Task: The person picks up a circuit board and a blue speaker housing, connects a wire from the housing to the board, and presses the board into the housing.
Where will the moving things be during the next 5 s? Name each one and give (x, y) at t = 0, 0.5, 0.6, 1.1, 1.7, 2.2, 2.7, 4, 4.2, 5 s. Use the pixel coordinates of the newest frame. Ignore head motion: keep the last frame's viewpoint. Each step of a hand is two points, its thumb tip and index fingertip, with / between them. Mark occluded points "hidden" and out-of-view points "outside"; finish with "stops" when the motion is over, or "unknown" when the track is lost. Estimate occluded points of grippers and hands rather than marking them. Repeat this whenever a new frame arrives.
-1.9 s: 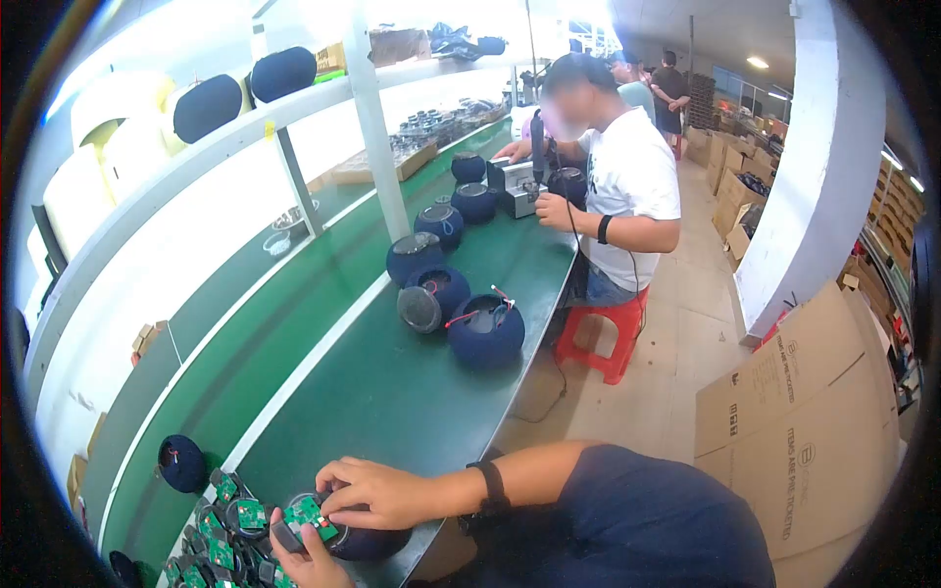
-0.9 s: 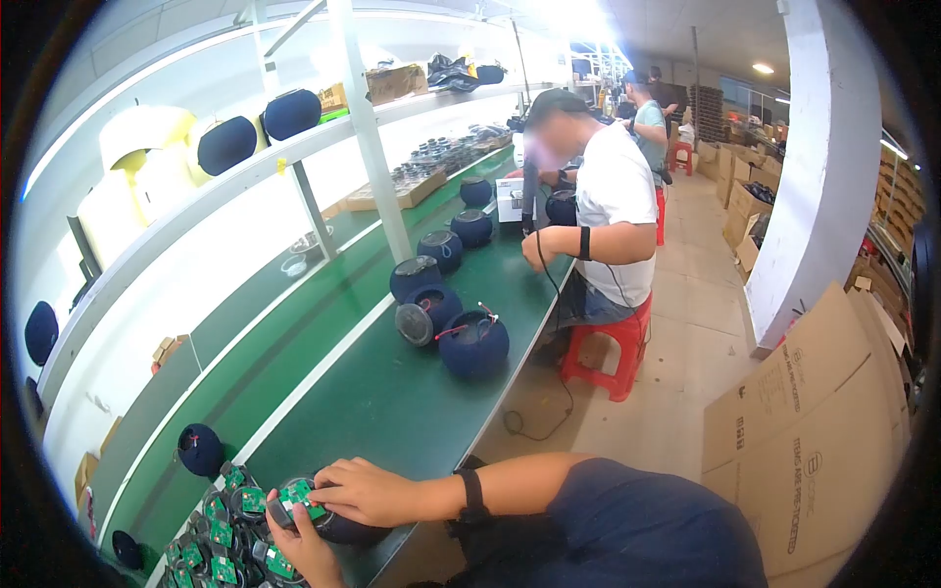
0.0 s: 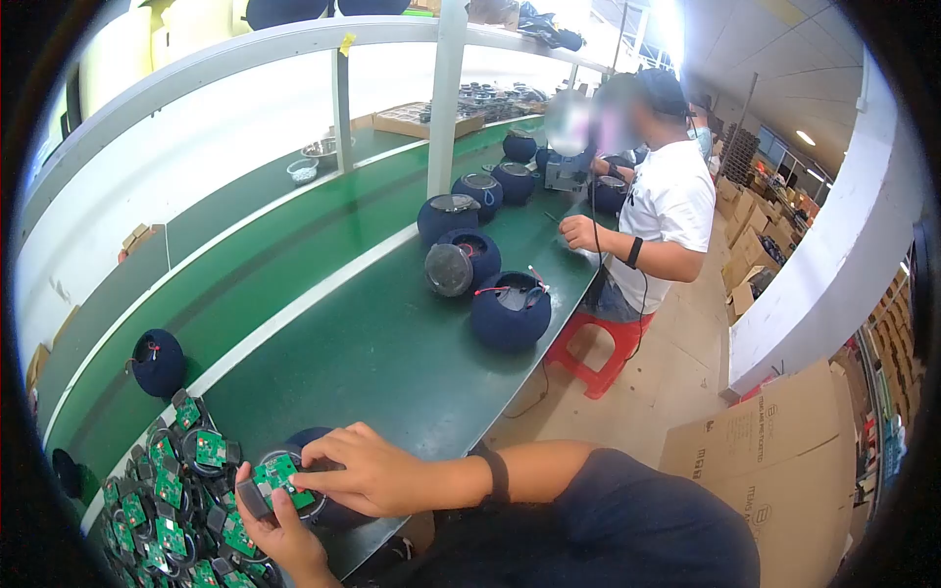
green circuit board on round cover: (282, 482) (282, 481) (283, 481) (288, 480) (267, 493) (269, 493) (271, 492) (282, 487) (285, 497) (279, 517)
black round pad: hidden hidden hidden hidden hidden hidden hidden (292, 476) (296, 484) (284, 517)
right hand: (328, 495)/(296, 480) (328, 495)/(296, 477) (328, 493)/(299, 476) (328, 493)/(306, 474) (316, 476)/(317, 466) (314, 475)/(317, 465) (312, 471)/(313, 463) (332, 500)/(311, 451) (336, 504)/(311, 456) (330, 493)/(305, 435)

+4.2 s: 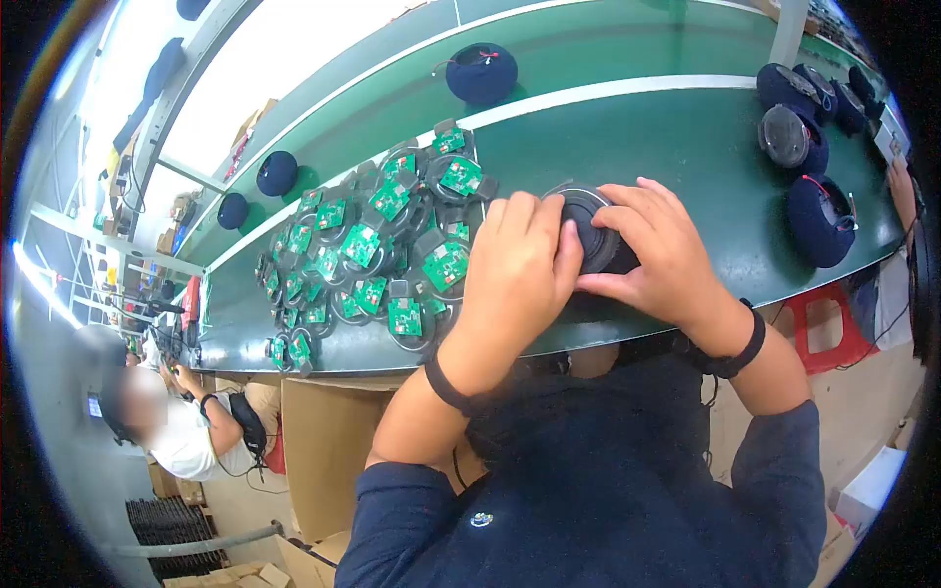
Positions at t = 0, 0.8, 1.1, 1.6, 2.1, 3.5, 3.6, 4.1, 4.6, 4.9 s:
blue fabric speaker housing: (595, 257) (590, 269) (573, 253) (570, 255) (584, 259) (632, 37) (634, 36) (639, 33) (641, 51) (641, 51)
green circuit board on round cover: (579, 229) (569, 229) (607, 192) (593, 214) (592, 211) (628, 16) (629, 15) (635, 15) stops
black round pad: (579, 229) (560, 247) (438, 232) (447, 186) (503, 184) (466, 91) (470, 90) (476, 90) stops
blue fabric speaker housing: (481, 73) (481, 73) (481, 73) (481, 73) (481, 73) (481, 73) (481, 73) (540, 45) (572, 157) (565, 213)
left hand: (570, 229)/(560, 205) (569, 230)/(569, 216) (423, 239)/(425, 224) (435, 192)/(441, 184) (489, 196)/(489, 190) (449, 95)/(447, 96) (450, 105)/(447, 106) (544, 77)/(522, 54) (533, 171)/(541, 143) (553, 303)/(562, 253)
right hand: (585, 280)/(601, 215) (582, 266)/(599, 194) (630, 210)/(611, 179) (628, 239)/(610, 194) (638, 233)/(623, 189) (631, 48)/(662, 37) (632, 48)/(663, 36) (637, 44)/(674, 32) (577, 149)/(562, 144) (613, 215)/(596, 205)

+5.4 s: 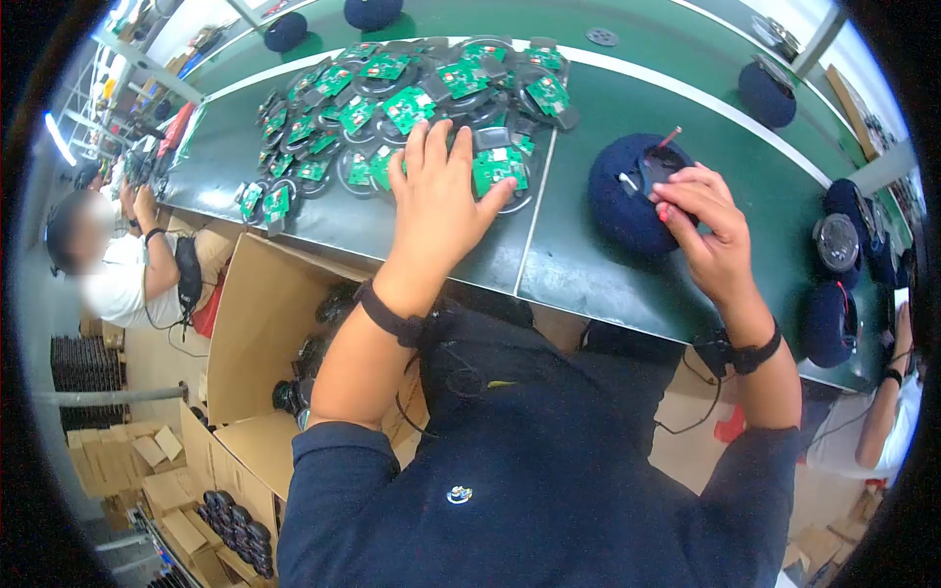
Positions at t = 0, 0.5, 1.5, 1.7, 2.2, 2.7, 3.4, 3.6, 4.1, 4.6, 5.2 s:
green circuit board on round cover: (498, 172) (526, 154) (560, 183) (572, 180) (628, 175) (632, 169) (636, 167) (642, 169) (658, 181) (666, 177) (653, 171)
left hand: (502, 183)/(463, 131) (529, 164)/(516, 127) (554, 189)/(519, 152) (567, 185)/(530, 151) (629, 185)/(603, 137) (629, 177)/(604, 132) (634, 187)/(611, 137) (639, 190)/(617, 136) (654, 188)/(639, 140) (663, 191)/(646, 144) (649, 173)/(629, 123)
right hand: (663, 209)/(655, 189) (675, 201)/(675, 186) (648, 196)/(651, 187) (658, 204)/(658, 194) (672, 203)/(679, 194) (665, 228)/(669, 203) (671, 208)/(673, 196) (685, 212)/(682, 207) (687, 218)/(684, 216) (696, 207)/(691, 203) (683, 206)/(676, 196)

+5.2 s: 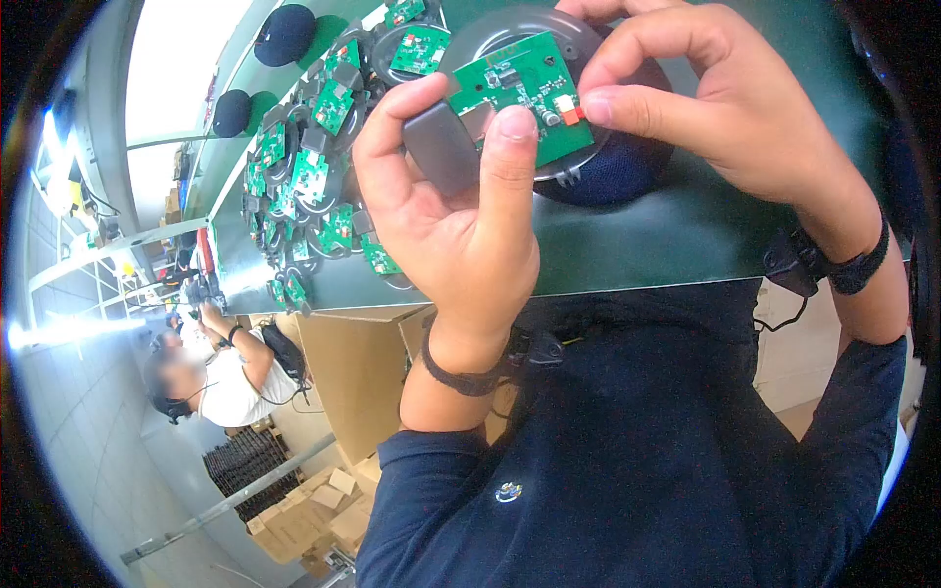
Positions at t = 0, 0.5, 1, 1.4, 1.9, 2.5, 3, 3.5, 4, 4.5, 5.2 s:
blue fabric speaker housing: (606, 129) (606, 129) (606, 129) (606, 129) (606, 129) (606, 129) (606, 129) (606, 129) (575, 131) (570, 89) outside
green circuit board on round cover: (522, 103) (514, 106) (462, 168) (430, 144) (455, 124) (473, 107) (479, 92) (557, 54) (544, 89) (555, 56) outside
black round pad: hidden hidden hidden hidden hidden hidden hidden outside (486, 80) (508, 41) outside
left hand: (512, 117)/(418, 79) (504, 132)/(415, 104) (443, 188)/(402, 150) (416, 148)/(363, 115) (442, 136)/(387, 92) (466, 122)/(409, 74) (459, 104)/(399, 61) (519, 132)/(522, 74) (525, 125)/(487, 53) (520, 36)/(501, 25) outside
right hand: (606, 130)/(591, 113) (601, 86)/(619, 74) outside (512, 41)/(504, 50) (555, 120)/(564, 98) (558, 112)/(554, 102) (553, 18)/(559, 33) (608, 118)/(570, 33) (594, 171)/(499, 21) (579, 143)/outside outside

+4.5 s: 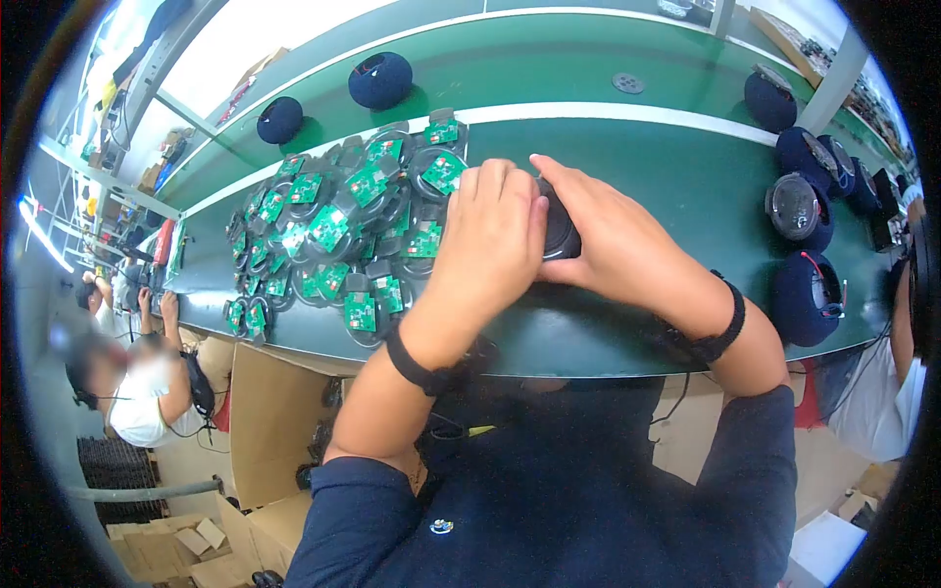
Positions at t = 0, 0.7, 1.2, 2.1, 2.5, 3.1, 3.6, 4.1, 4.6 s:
blue fabric speaker housing: (541, 235) (582, 91) (587, 71) (593, 61) (598, 57) (605, 78) stops
green circuit board on round cover: (547, 218) (585, 63) (589, 41) (592, 36) (599, 34) (607, 54) stops
black round pad: (548, 218) (484, 72) (504, 65) (523, 81) stops
blue fabric speaker housing: (381, 81) (381, 81) (381, 81) (415, 71) (433, 70) (555, 206) (560, 274) stops
left hand: (531, 199)/(524, 190) (490, 81)/(484, 76) (491, 90)/(493, 90) (429, 88)/(402, 63) (444, 85)/(423, 59) (539, 257)/(541, 205) (527, 346)/(538, 293) (534, 365)/(535, 308) (536, 357)/(537, 306)
right hand: (541, 268)/(541, 162) (572, 88)/(601, 60) (587, 65)/(612, 45) (586, 75)/(640, 43) (588, 71)/(640, 37) (573, 168)/(563, 148) (596, 263)/(603, 243) (573, 259)/(589, 252) (578, 278)/(581, 266)

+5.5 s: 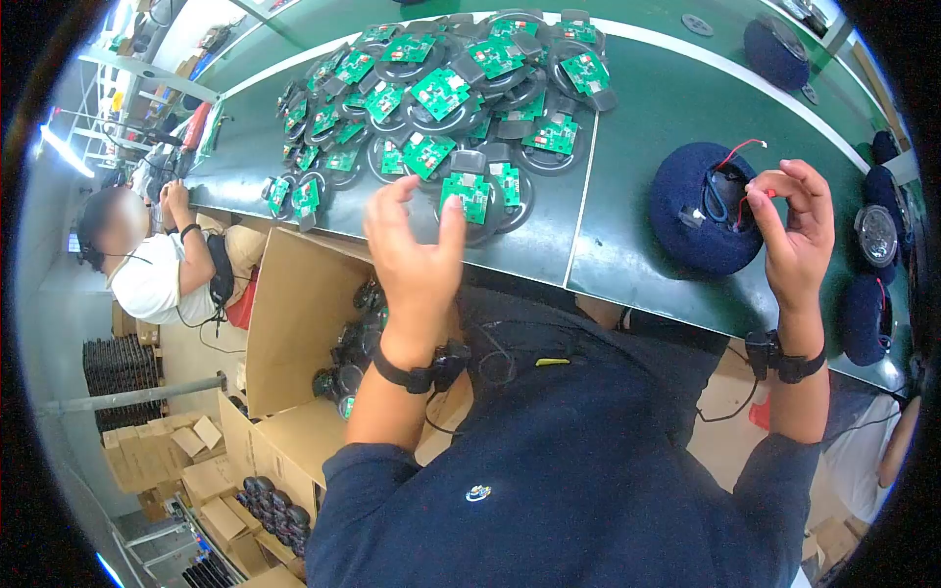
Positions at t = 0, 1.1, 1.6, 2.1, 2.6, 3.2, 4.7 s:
green circuit board on round cover: (463, 200) (517, 173) (612, 161) (656, 169) (655, 166) (661, 168) (684, 158)
left hand: (454, 205)/(418, 181) (499, 179)/(467, 160) (621, 152)/(583, 104) (675, 176)/(633, 104) (677, 178)/(624, 97) (677, 187)/(629, 101) (701, 172)/(661, 96)
right hand: (752, 198)/(774, 165) (678, 185)/(679, 143) (688, 198)/(689, 182) (692, 212)/(696, 198) (691, 209)/(693, 193) (706, 209)/(707, 200) (725, 199)/(727, 191)

